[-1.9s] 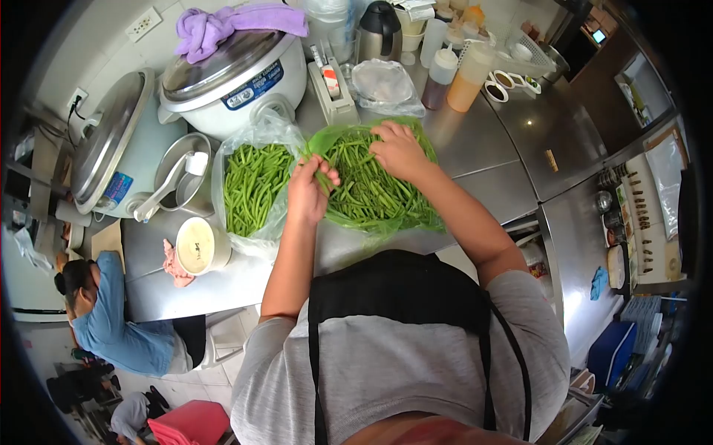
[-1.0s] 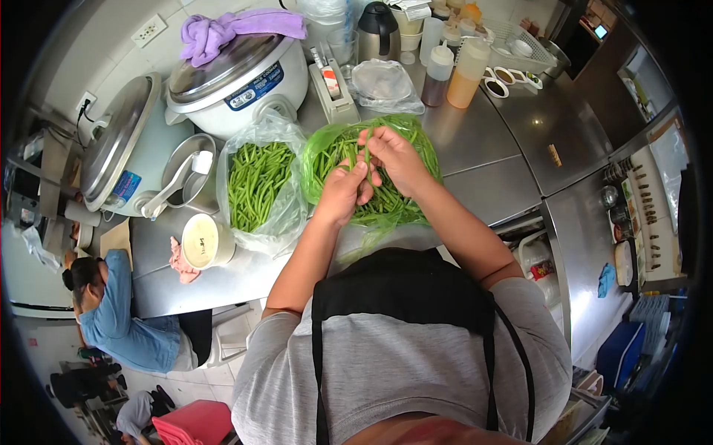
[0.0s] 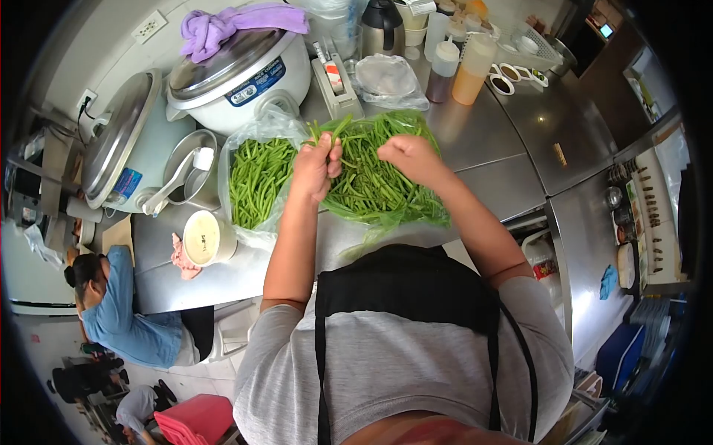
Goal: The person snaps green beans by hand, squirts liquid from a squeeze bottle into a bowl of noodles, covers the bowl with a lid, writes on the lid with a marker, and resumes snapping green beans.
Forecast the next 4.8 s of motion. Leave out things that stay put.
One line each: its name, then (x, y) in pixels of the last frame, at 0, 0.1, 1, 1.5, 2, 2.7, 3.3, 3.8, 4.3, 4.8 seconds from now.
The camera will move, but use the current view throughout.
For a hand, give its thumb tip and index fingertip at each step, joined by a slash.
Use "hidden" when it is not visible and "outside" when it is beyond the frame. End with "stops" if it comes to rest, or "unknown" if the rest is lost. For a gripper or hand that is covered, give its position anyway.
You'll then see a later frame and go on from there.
handful of green beans: hidden hidden hidden hidden hidden hidden hidden (364, 161) (382, 169) (352, 158)
left hand: (326, 133)/(335, 142) (333, 132)/(342, 140) (257, 166)/(239, 158) (304, 193)/(296, 191) (357, 151)/(364, 150) (363, 149)/(367, 159) (385, 157)/(385, 168) (380, 157)/(386, 158) (401, 160)/(402, 153) (355, 146)/(358, 161)
right hand: (380, 153)/(384, 157) (370, 161)/(375, 160) (403, 153)/(403, 151) (406, 148)/(404, 143) (377, 169)/(373, 168) (385, 165)/(388, 178) (395, 136)/(394, 150) (415, 165)/(418, 161) (399, 158)/(401, 157) (417, 149)/(416, 148)

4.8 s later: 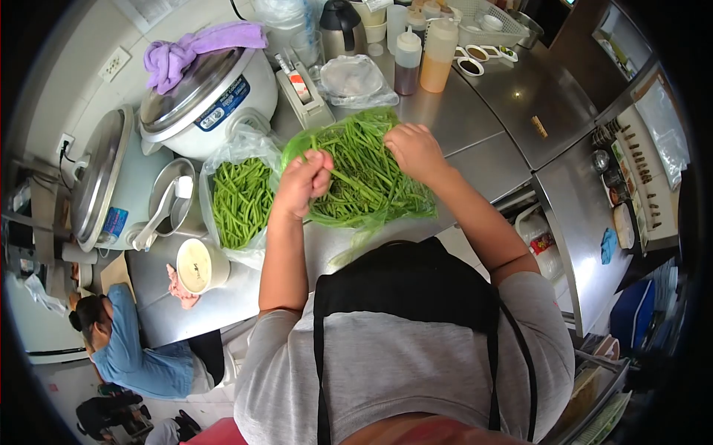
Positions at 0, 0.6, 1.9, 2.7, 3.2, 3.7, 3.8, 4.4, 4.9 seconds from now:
handful of green beans: (323, 167) (318, 165) (323, 161) (313, 159) (326, 161) (323, 153) (325, 150) (343, 156) (318, 147)
left hand: (324, 154)/(330, 168) (314, 145)/(328, 154) (306, 138)/(319, 138) (322, 149)/(329, 158) (334, 148)/(338, 162) (334, 145)/(339, 148) (337, 147)/(342, 144) (360, 149)/(363, 154) (323, 137)/(330, 141)
right hand: (388, 146)/(388, 145) (390, 117)/(381, 118) (361, 163)/(365, 164) (353, 178)/(352, 170) (360, 136)/(360, 139) (368, 148)/(371, 143) (367, 141)/(370, 139) (370, 131)/(377, 131) (365, 154)/(369, 160)

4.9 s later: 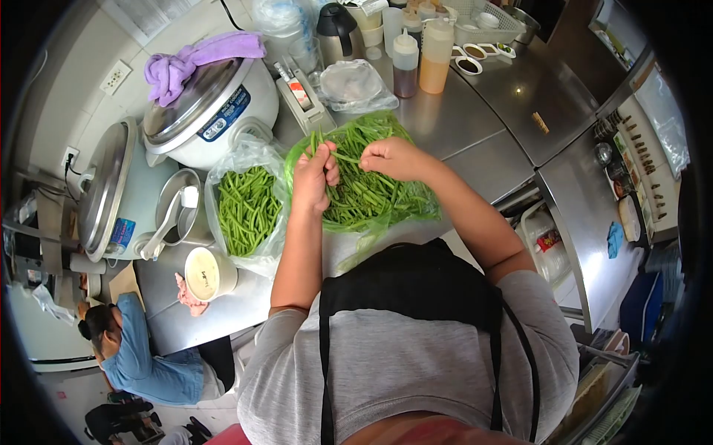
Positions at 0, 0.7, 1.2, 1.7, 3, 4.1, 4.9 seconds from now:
handful of green beans: (319, 154) (340, 168) (318, 168) (315, 169) (328, 169) (338, 163) (337, 167)
left hand: (323, 144)/(330, 148) (351, 160)/(355, 159) (312, 153)/(319, 158) (319, 154)/(323, 156) (340, 155)/(349, 166) (353, 155)/(357, 153) (353, 153)/(357, 156)
right hand: (365, 159)/(370, 164) (357, 138)/(363, 140) (364, 129)/(370, 136) (359, 145)/(360, 142) (355, 148)/(349, 143) (360, 153)/(358, 150) (363, 144)/(364, 146)

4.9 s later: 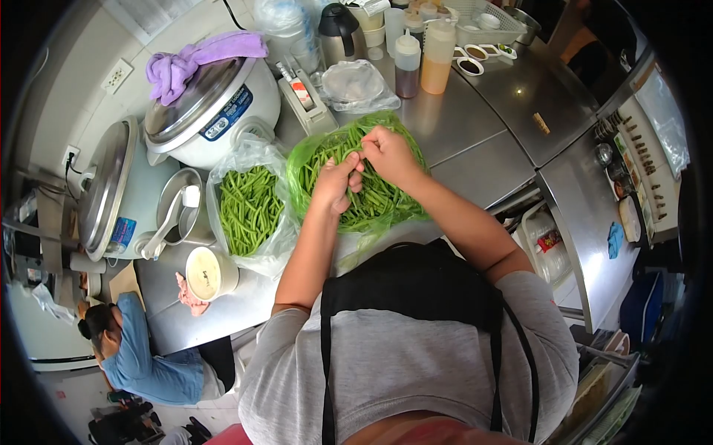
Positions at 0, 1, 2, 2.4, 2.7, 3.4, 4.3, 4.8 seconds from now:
handful of green beans: (340, 167) (333, 164) (358, 171) (345, 163) (340, 160) (320, 157) (321, 171) (331, 159)
left hand: (355, 153)/(360, 156) (335, 142)/(342, 144) (383, 171)/(380, 167) (365, 156)/(365, 156) (359, 151)/(361, 152) (326, 145)/(330, 146) (306, 143)/(313, 152) (343, 145)/(345, 143)
right hand: (366, 143)/(367, 146) (365, 154)/(369, 159) (386, 150)/(390, 146) (383, 138)/(388, 133) (373, 130)/(372, 134) (364, 164)/(364, 161) (395, 173)/(396, 170) (363, 168)/(364, 171)

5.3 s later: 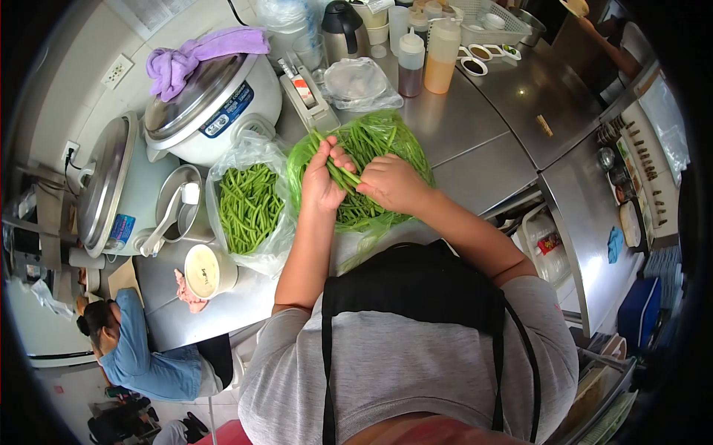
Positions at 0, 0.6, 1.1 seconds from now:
handful of green beans: (338, 169) (341, 169) (319, 181)
left hand: (321, 140)/(331, 139) (359, 160)/(359, 162) (335, 165)/(338, 168)
right hand: (362, 184)/(370, 184) (371, 149)/(370, 144) (358, 151)/(360, 155)

